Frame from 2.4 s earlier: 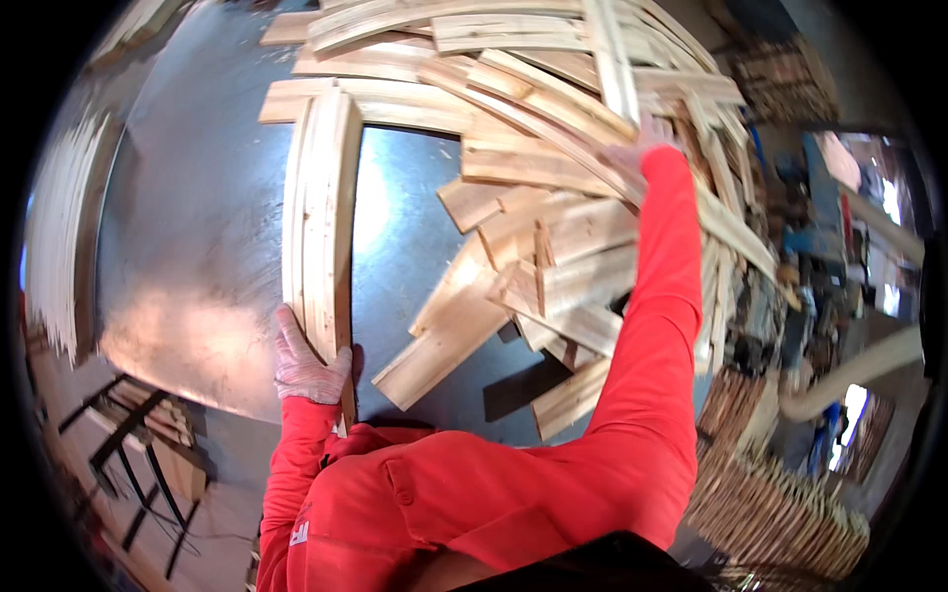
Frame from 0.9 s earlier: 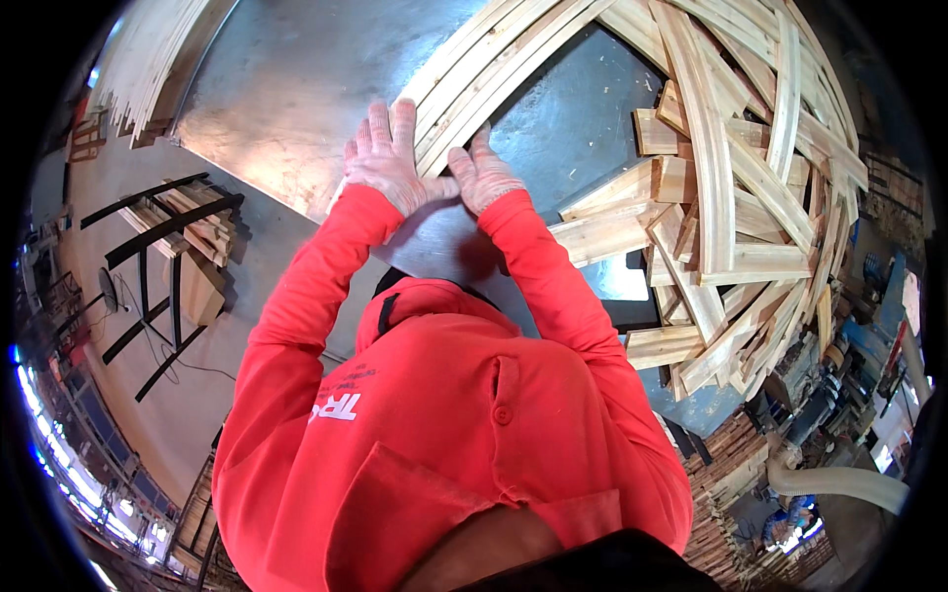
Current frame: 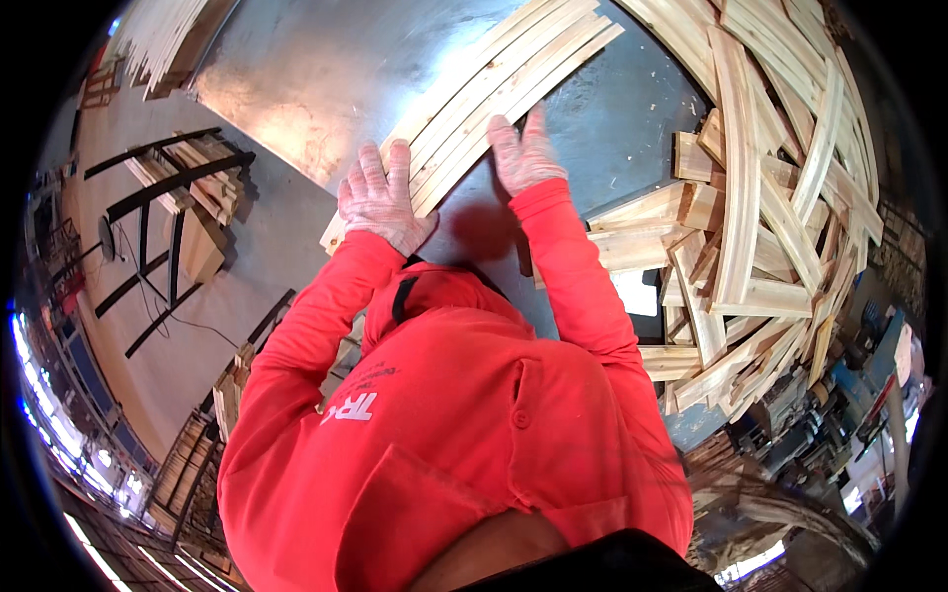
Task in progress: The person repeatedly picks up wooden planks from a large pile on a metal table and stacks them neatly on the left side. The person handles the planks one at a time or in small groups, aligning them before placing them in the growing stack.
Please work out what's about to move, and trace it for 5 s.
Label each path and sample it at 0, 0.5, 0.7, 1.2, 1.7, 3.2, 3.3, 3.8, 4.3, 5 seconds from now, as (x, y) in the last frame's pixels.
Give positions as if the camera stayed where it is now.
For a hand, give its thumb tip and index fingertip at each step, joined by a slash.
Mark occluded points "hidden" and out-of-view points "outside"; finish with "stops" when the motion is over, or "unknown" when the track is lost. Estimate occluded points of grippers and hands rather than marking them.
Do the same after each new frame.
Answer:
bundle of pale wooden planks: (481, 101) (474, 95) (461, 91) (453, 112) (446, 66) outside outside outside outside outside
wooden plank with brown edge: hidden hidden hidden (434, 127) (429, 65) (235, 13) (196, 39) (109, 243) (178, 193) hidden
left hand: (434, 218)/(396, 142) (399, 137)/(415, 148) (404, 136)/(391, 149) (410, 152)/(411, 127) (385, 142)/(380, 127) (185, 115)/(182, 121) (146, 157)/(147, 160) (141, 269)/(147, 273) (199, 216)/(209, 223) (268, 193)/(286, 202)
right hand: (490, 123)/(535, 103) (481, 157)/(495, 132) (468, 162)/(498, 125) (436, 160)/(511, 115) (425, 154)/(509, 112) (239, 57)/(301, 7) (235, 54)/(298, 4) outside outside (671, 187)/(710, 195)

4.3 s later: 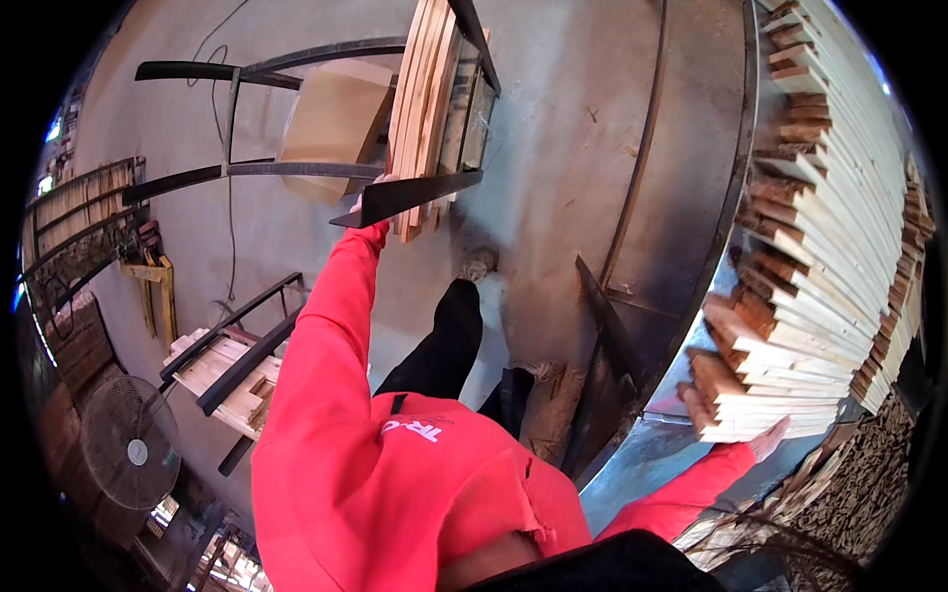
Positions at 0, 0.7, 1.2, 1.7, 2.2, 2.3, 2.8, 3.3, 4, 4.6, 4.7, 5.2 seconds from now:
bundle of pale wooden planks: hidden hidden (612, 548) (611, 549) (608, 555) (610, 550) (610, 536) (610, 526) (626, 515) (641, 503) (633, 494) (632, 499)
orange-tinted wooden plank: hidden hidden hidden hidden hidden hidden hidden hidden (622, 589) (623, 586) (623, 586) (624, 549)
left hand: (394, 186)/(388, 201) (540, 467)/(530, 467) (604, 581)/(605, 571) (588, 579)/(587, 566) (580, 582)/(584, 573) (586, 578)/(587, 568) (615, 557)/(607, 547) (607, 556)/(604, 537) (620, 547)/(621, 531) (620, 545)/(622, 528) (621, 538)/(623, 524) (629, 542)/(632, 526)
right hand: (779, 420)/(786, 411) (620, 585)/outside outside outside (628, 585)/(654, 588) (631, 585)/(654, 584) (637, 585)/(640, 581) outside (642, 584)/(651, 582) (598, 565)/(626, 556) (604, 566)/(629, 572) (600, 567)/(625, 572)

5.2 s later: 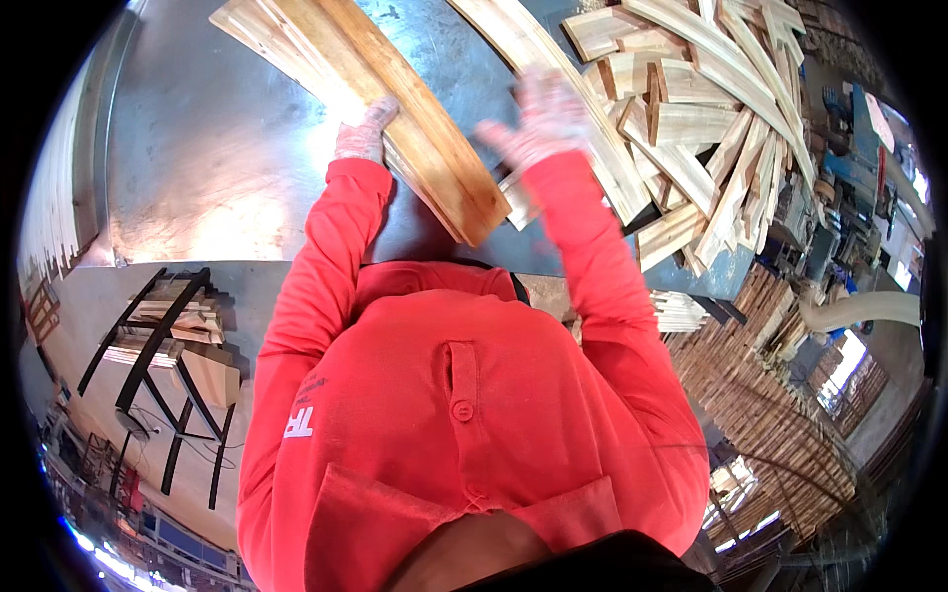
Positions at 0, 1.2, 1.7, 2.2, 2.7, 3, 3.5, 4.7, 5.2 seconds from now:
bundle of pale wooden planks: (370, 96) (281, 94) (218, 72) (102, 120) (103, 132) stops
knotty wooden planks: hidden hidden hidden hidden hidden hidden (118, 131) (90, 423) (147, 345)
orange-tinted wooden plank: (403, 107) (250, 104) hidden hidden hidden hidden hidden hidden hidden
left hand: (389, 99)/(382, 95) (245, 140)/(255, 146) (231, 152)/(169, 145) (103, 191)/(79, 184) (103, 246)/(80, 283) (108, 265)/(121, 253) (98, 280)/(83, 291) (117, 421)/(113, 423) (160, 356)/(162, 356)
right hand: (492, 130)/(539, 70) (284, 152)/(298, 109) outside (517, 41)/outside (498, 69)/outside (312, 54)/outside (105, 141)/(131, 84) (167, 71)/(158, 63) (134, 74)/(144, 45)

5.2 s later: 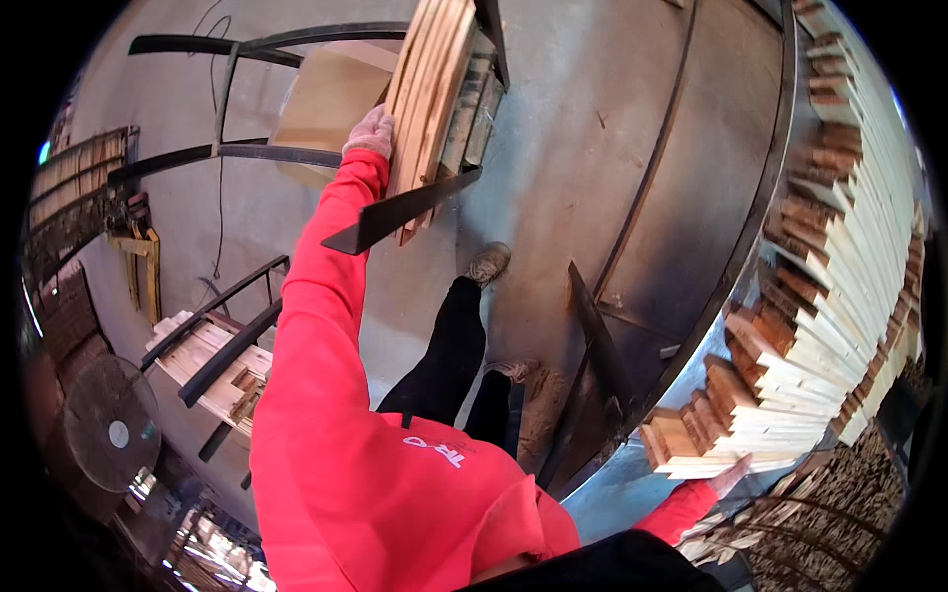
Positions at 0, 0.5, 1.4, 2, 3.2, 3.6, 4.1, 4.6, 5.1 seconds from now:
knotty wooden planks: (419, 96) (427, 130) (427, 130) (427, 130) (427, 130) (427, 130) (427, 130) (427, 130) hidden
bundle of pale wooden planks: hidden hidden (610, 536) (607, 508) (601, 517) (619, 537) (603, 527) (614, 540) (635, 515)
left hand: (387, 114)/(385, 103) (435, 318)/(432, 302) (582, 542)/(588, 532) (575, 522)/(580, 495) (578, 529)/(580, 515) (578, 535)/(582, 522) (592, 535)/(594, 524) (602, 542)/(605, 524) (624, 528)/(626, 504)
right hand: (736, 455)/(750, 446) (642, 529)/(665, 548) (609, 566)/(608, 576) (597, 559)/(593, 571) (553, 556)/(576, 567) (553, 556)/(576, 554) (551, 580)/(566, 579) (543, 563)/(562, 549) (594, 549)/(612, 561)

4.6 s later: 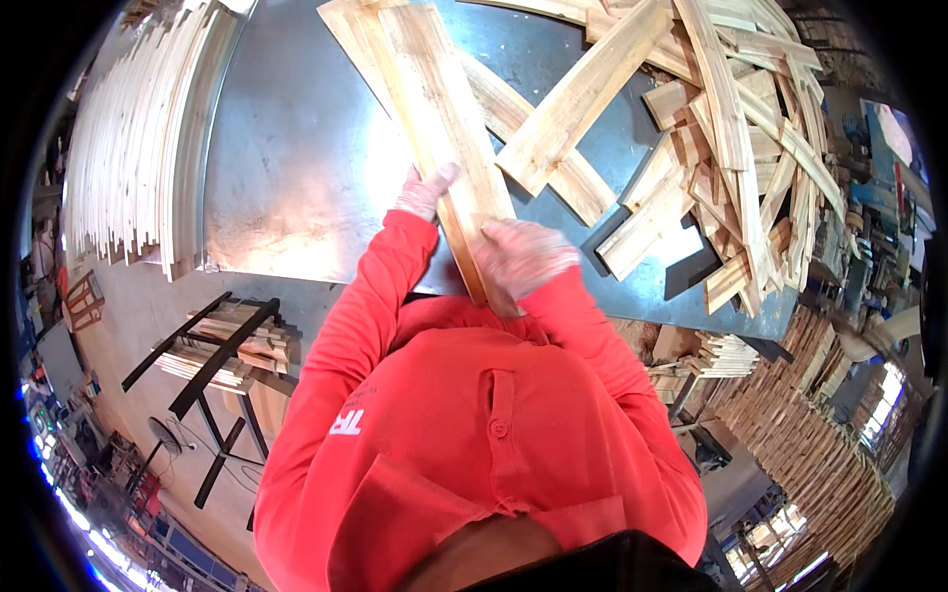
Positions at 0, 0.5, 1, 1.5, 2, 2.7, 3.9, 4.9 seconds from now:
bundle of pale wooden planks: (434, 133) (386, 127) (354, 104) (327, 108) (326, 131) (326, 130) (315, 157) (218, 140)
pale wooden plank: (585, 92) (521, 86) (374, 89) (330, 93) hidden hidden hidden hidden
pale wooden plank: hidden outside outside (546, 24) (422, 76) (299, 118) hidden hidden
wide wooden plank: hidden hidden hidden hidden hidden hidden (337, 76) (452, 72)
left hand: (440, 155)/(442, 149) (395, 135)/(384, 142) (382, 155)/(314, 114) (329, 182)/(264, 145) (329, 200)/(259, 178) (329, 219)/(270, 176) (273, 208)/(293, 202) (241, 176)/(196, 162)
right hand: (477, 265)/(489, 217) (475, 158)/(538, 96) (491, 45)/outside (617, 71)/(609, 33) (492, 69)/(501, 59) (501, 140)/(537, 101) (324, 127)/(342, 107) (447, 22)/(375, 16)

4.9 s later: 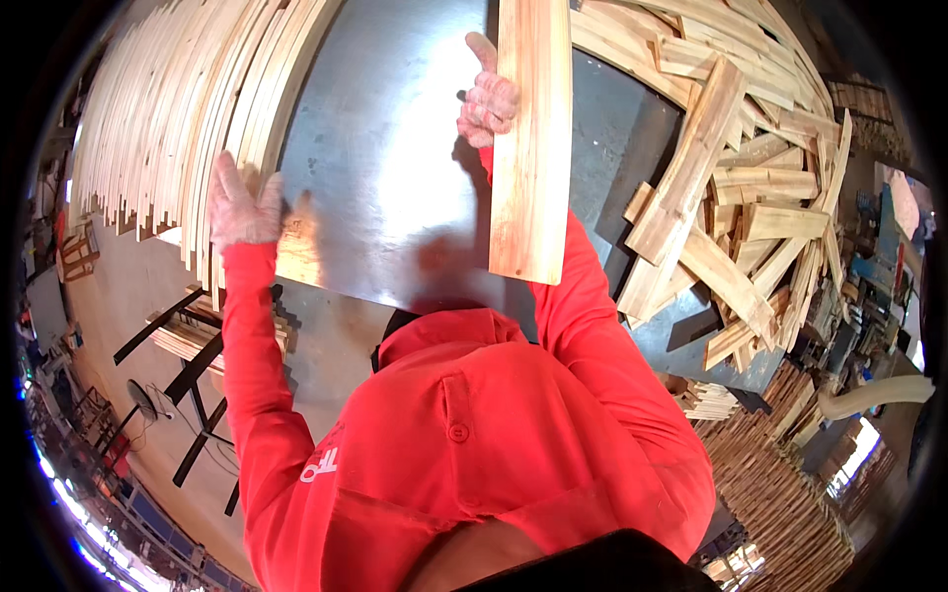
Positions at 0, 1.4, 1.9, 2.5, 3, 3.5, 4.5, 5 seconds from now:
bundle of pale wooden planks: (255, 126) (321, 93) (258, 82) (250, 122) stops
wide wooden plank: (533, 126) outside hidden hidden hidden hidden hidden hidden
small bundle of pale wooden planks: hidden hidden hidden (622, 172) (574, 174) (548, 200) (401, 160) (423, 197)
long pale wooden plank: hidden hidden hidden (706, 269) (706, 269) (651, 234) (651, 218) (545, 186)
left hand: (282, 177)/(234, 152) outside (286, 153)/(279, 109) (509, 199)/(508, 185) (556, 204)/(537, 209) (549, 217)/(542, 211) (399, 154)/(369, 155) (412, 183)/(416, 178)
right hand: (538, 70)/(468, 45) (346, 156)/(357, 137) (322, 154)/(314, 131) (610, 224)/(628, 210) (597, 290)/(597, 258) (640, 261)/(661, 217) (630, 297)/(650, 254) (553, 274)/(536, 232)

